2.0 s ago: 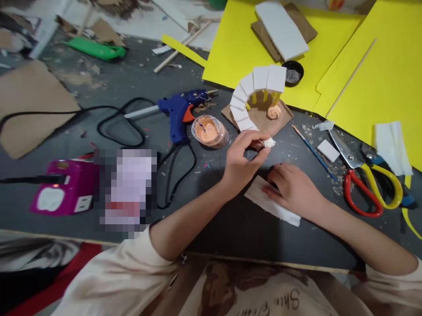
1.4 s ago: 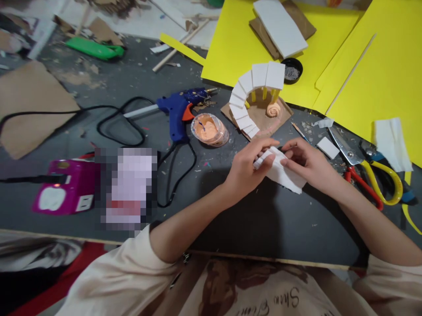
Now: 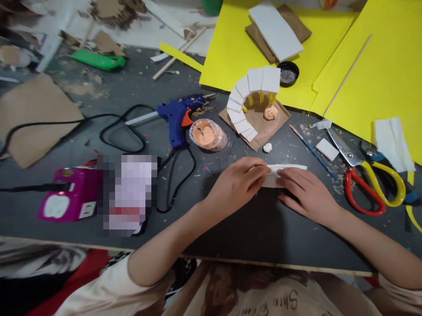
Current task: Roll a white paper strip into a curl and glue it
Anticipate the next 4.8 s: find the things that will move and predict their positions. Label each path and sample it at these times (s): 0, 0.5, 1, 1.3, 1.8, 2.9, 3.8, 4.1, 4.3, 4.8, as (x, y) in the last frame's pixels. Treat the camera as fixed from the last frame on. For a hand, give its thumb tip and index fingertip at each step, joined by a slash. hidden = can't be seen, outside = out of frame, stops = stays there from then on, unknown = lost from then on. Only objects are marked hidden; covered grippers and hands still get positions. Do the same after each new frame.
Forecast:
left hand: (261, 175)/(269, 172) (261, 184)/(272, 172) (263, 195)/(275, 177) (259, 185)/(260, 183) (253, 175)/(248, 179) (256, 181)/(265, 162) (247, 169)/(249, 151) (248, 168)/(249, 149) (248, 167)/(252, 159) (261, 177)/(267, 161)
right hand: (280, 196)/(276, 183) (291, 185)/(279, 172) (285, 196)/(280, 186) (286, 185)/(284, 184) (294, 182)/(295, 183) (289, 187)/(285, 181) (292, 174)/(299, 178) (294, 174)/(300, 178) (296, 176)/(291, 172) (289, 179)/(286, 174)

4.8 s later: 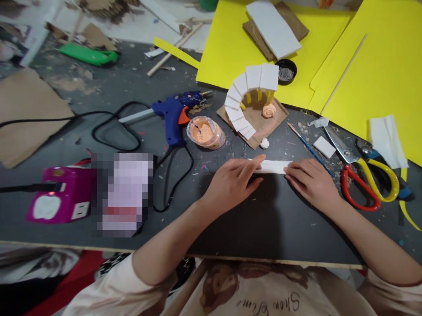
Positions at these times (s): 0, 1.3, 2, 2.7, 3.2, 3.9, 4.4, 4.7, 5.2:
left hand: (259, 175)/(265, 159) (250, 163)/(258, 161) (252, 178)/(264, 170) (260, 171)/(259, 174) (256, 168)/(254, 165) (250, 160)/(246, 162) (255, 162)/(262, 161) (255, 164)/(260, 163) (257, 162)/(256, 163)
right hand: (287, 177)/(284, 171) (296, 172)/(282, 168) (289, 177)/(284, 172) (286, 171)/(283, 168) (285, 171)/(286, 167) (291, 161)/(296, 164) (288, 170)/(271, 160) (289, 179)/(281, 159) (302, 174)/(298, 160)

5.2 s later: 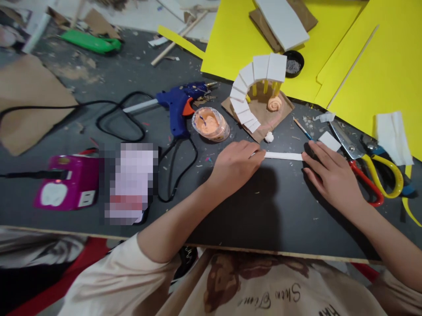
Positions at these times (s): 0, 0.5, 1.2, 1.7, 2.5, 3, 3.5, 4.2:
white tissue paper strip: (280, 155) (282, 154) (279, 176) (282, 172) (279, 178) (282, 181) (280, 180) (285, 177)
left hand: (261, 156)/(260, 157) (264, 155)/(260, 158) (279, 158)/(268, 162) (280, 152)/(272, 154) (278, 153)/(279, 154) (281, 159)/(278, 161) (282, 158)/(278, 156) (276, 156)/(275, 157)
right hand: (306, 170)/(301, 155) (306, 157)/(300, 157) (271, 166)/(277, 177) (270, 163)/(276, 166) (274, 158)/(282, 168) (271, 159)/(280, 169) (276, 156)/(278, 168) (274, 157)/(275, 163)

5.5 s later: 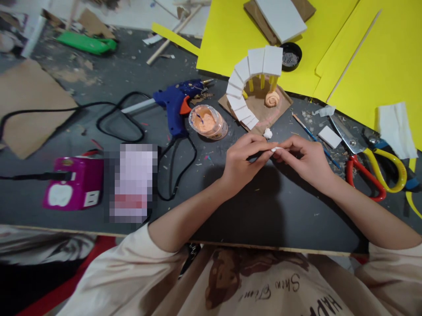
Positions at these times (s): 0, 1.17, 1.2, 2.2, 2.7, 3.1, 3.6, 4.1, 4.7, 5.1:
left hand: (273, 151)/(278, 147) (275, 156)/(278, 148) (276, 155)/(280, 146) (276, 148)/(271, 146) (277, 151)/(274, 149) (278, 154)/(276, 154) (281, 157)/(270, 157) (280, 159)/(281, 153) (276, 155)/(274, 152) (275, 156)/(270, 157)
right hand: (274, 151)/(275, 154) (276, 152)/(273, 157) (275, 152)/(274, 157) (280, 154)/(270, 152) (278, 151)/(276, 153) (278, 149)/(280, 152) (272, 149)/(279, 159) (277, 149)/(281, 159) (281, 157)/(277, 156) (275, 158)/(277, 163)

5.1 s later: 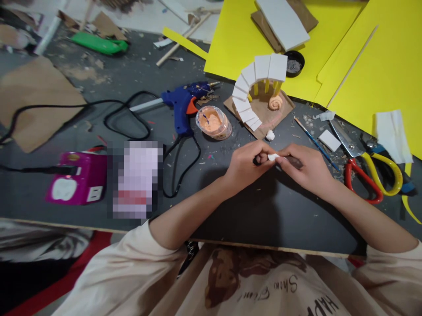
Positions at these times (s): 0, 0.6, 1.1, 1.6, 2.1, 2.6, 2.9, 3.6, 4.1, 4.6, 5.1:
left hand: (276, 157)/(272, 158) (274, 155)/(282, 149) (277, 155)/(276, 152) (276, 159)/(271, 157) (281, 160)/(275, 153) (276, 153)/(281, 145) (278, 155)/(281, 147) (274, 157)/(279, 149) stops
right hand: (277, 159)/(278, 164) (277, 150)/(280, 158) (277, 153)/(277, 155) (279, 157)/(272, 157) (278, 158)/(272, 162) (278, 152)/(276, 152) (279, 150)/(280, 156) (282, 155)/(278, 155) (278, 150)/(279, 154) (278, 152)/(282, 158) (280, 149)/(280, 145)

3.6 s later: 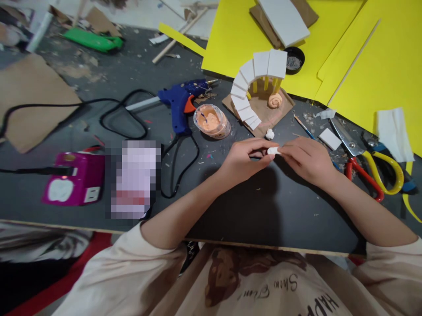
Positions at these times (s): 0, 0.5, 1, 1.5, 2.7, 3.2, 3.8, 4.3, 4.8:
right hand: (282, 154)/(278, 154) (278, 149)/(279, 153) (278, 151)/(282, 157) (280, 148)/(280, 144) (275, 154)/(276, 153) (279, 148)/(283, 159) (280, 157)/(271, 154) (277, 149)/(279, 156) (277, 150)/(286, 156)

